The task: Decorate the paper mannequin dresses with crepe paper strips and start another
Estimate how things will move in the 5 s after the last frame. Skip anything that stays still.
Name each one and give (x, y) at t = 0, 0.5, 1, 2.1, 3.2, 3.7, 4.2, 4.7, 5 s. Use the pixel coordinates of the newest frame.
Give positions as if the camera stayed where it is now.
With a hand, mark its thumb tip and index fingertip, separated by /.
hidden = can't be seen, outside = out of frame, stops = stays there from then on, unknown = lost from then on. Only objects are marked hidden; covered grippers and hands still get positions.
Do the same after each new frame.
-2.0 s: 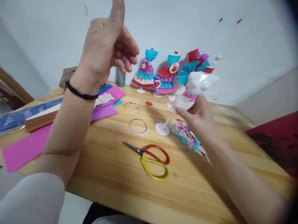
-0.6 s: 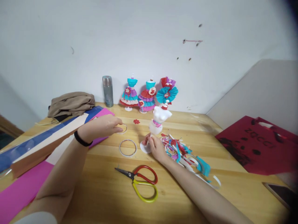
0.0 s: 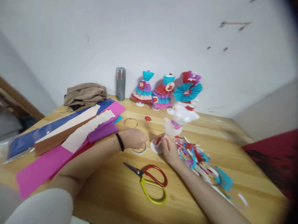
pale pink crepe paper strip: (86, 130) (86, 130) (76, 135) (101, 123) (111, 129) stops
brown crepe paper strip: (61, 138) (61, 138) (61, 138) (61, 138) (61, 138) (61, 138) (61, 138) (61, 138) (81, 133)
magenta crepe paper strip: (52, 160) (52, 160) (52, 160) (52, 160) (51, 160) (52, 163) (60, 149) stops
left hand: (142, 145)/(139, 144) (115, 117)/(114, 116) (109, 112)/(108, 112) (110, 104)/(109, 106) (111, 106)/(106, 112) (105, 112)/(105, 112) (102, 99)/(102, 100) (113, 107)/(113, 108) (114, 117)/(115, 117)

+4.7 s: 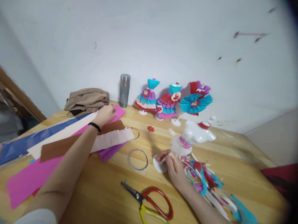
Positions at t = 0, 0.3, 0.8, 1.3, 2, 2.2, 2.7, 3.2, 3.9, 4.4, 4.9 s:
white mini mannequin on stand: (186, 141) (185, 141) (183, 139) (174, 128) (182, 131) stops
pale pink crepe paper strip: (112, 139) (112, 139) (112, 139) (112, 139) (112, 139) (112, 139) (112, 139) (112, 139) (112, 134) (98, 126) (103, 122)
brown crepe paper strip: (74, 141) (76, 141) (66, 145) (68, 140) (80, 139) (83, 135) (95, 126) (71, 128) (56, 146) stops
left hand: (115, 114)/(115, 114) (115, 124)/(116, 123) (111, 115)/(111, 117) (112, 108)/(111, 111) (119, 107)/(117, 112) (119, 104)/(118, 109) (126, 101)/(123, 102) (105, 110)/(104, 110) (119, 127)/(119, 128) (104, 110)/(106, 111) (108, 106)/(107, 109)
right hand: (166, 153)/(159, 160) (166, 153)/(159, 161) (164, 152)/(158, 158) (158, 145)/(154, 145) (157, 147)/(155, 144) stops

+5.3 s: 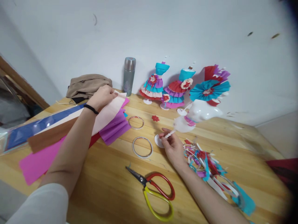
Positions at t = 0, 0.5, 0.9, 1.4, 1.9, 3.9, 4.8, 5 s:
pale pink crepe paper strip: (108, 112) (116, 103) (119, 93) (117, 98) (120, 94) (142, 134) (146, 148) (151, 147)
left hand: (116, 95)/(112, 99) (124, 92)/(121, 92) (131, 74)/(122, 79) (125, 75)/(120, 75) (126, 79)/(119, 83) (148, 127)/(150, 130) (163, 140)/(157, 142) (158, 144)/(159, 143)
right hand: (162, 136)/(161, 130) (163, 135)/(162, 128) (163, 135)/(162, 129) (163, 135)/(162, 129) (163, 135)/(162, 129) (168, 145)/(169, 138) (162, 141)/(163, 140) (168, 139)/(166, 140)

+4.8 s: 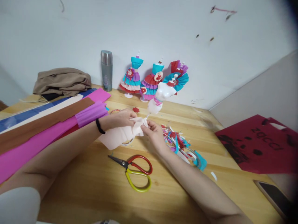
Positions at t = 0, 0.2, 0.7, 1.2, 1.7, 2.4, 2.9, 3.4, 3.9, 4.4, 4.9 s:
pale pink crepe paper strip: (123, 133) (127, 130) (133, 139) (130, 141) (128, 139) (131, 135) (130, 136) (133, 132) (131, 138) stops
left hand: (139, 125)/(135, 128) (135, 129)/(137, 129) (135, 148)/(137, 142) (132, 147)/(133, 143) (136, 140)/(135, 139) (139, 127)/(139, 120) (138, 133)/(137, 124) (136, 133)/(137, 127) (139, 137)/(140, 133) (138, 134)/(134, 124) (137, 132)/(133, 118)
right hand: (139, 126)/(141, 126) (143, 123)/(143, 125) (144, 125)/(145, 129) (141, 125)/(142, 128) (143, 123)/(143, 126) (133, 132)/(133, 126) (135, 132)/(137, 122) (133, 133)/(141, 109) (133, 131)/(132, 117) (136, 130)/(138, 124) (135, 131)/(136, 126)

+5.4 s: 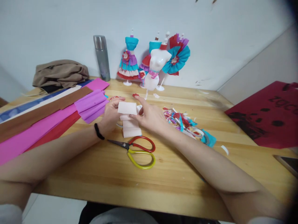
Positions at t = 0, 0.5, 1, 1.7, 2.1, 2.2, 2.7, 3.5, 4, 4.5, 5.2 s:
pale pink crepe paper strip: (129, 118) (130, 116) (131, 120) (131, 123) (131, 123) (131, 123) (131, 122) (131, 122) (131, 122) (131, 122) (128, 125)
right hand: (131, 115)/(131, 98) (134, 107)/(137, 113) (136, 108)/(135, 111) (135, 107)/(138, 106) (135, 107)/(139, 108) (135, 107)/(140, 109) (134, 108)/(139, 107) (134, 110)/(136, 105) (135, 110)/(136, 107) (135, 108)/(138, 107) (129, 115)/(125, 104)

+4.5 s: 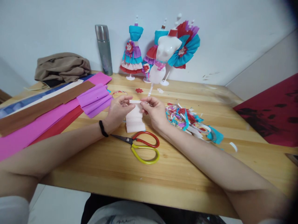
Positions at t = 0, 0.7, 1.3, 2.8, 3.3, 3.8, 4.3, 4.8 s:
pale pink crepe paper strip: (135, 117) (132, 120) (143, 78) (140, 88) (139, 88) (144, 88) stops
left hand: (135, 106)/(133, 100) (139, 105)/(136, 105) (147, 75)/(138, 79) (161, 42)/(147, 44) (162, 44)/(147, 45) (161, 48)/(151, 46) (162, 47)/(152, 46) (160, 48)/(161, 40)
right hand: (140, 102)/(142, 101) (133, 109)/(129, 98) (168, 66)/(170, 68) (180, 51)/(184, 53) (177, 50)/(183, 54) (179, 49)/(185, 50) stops

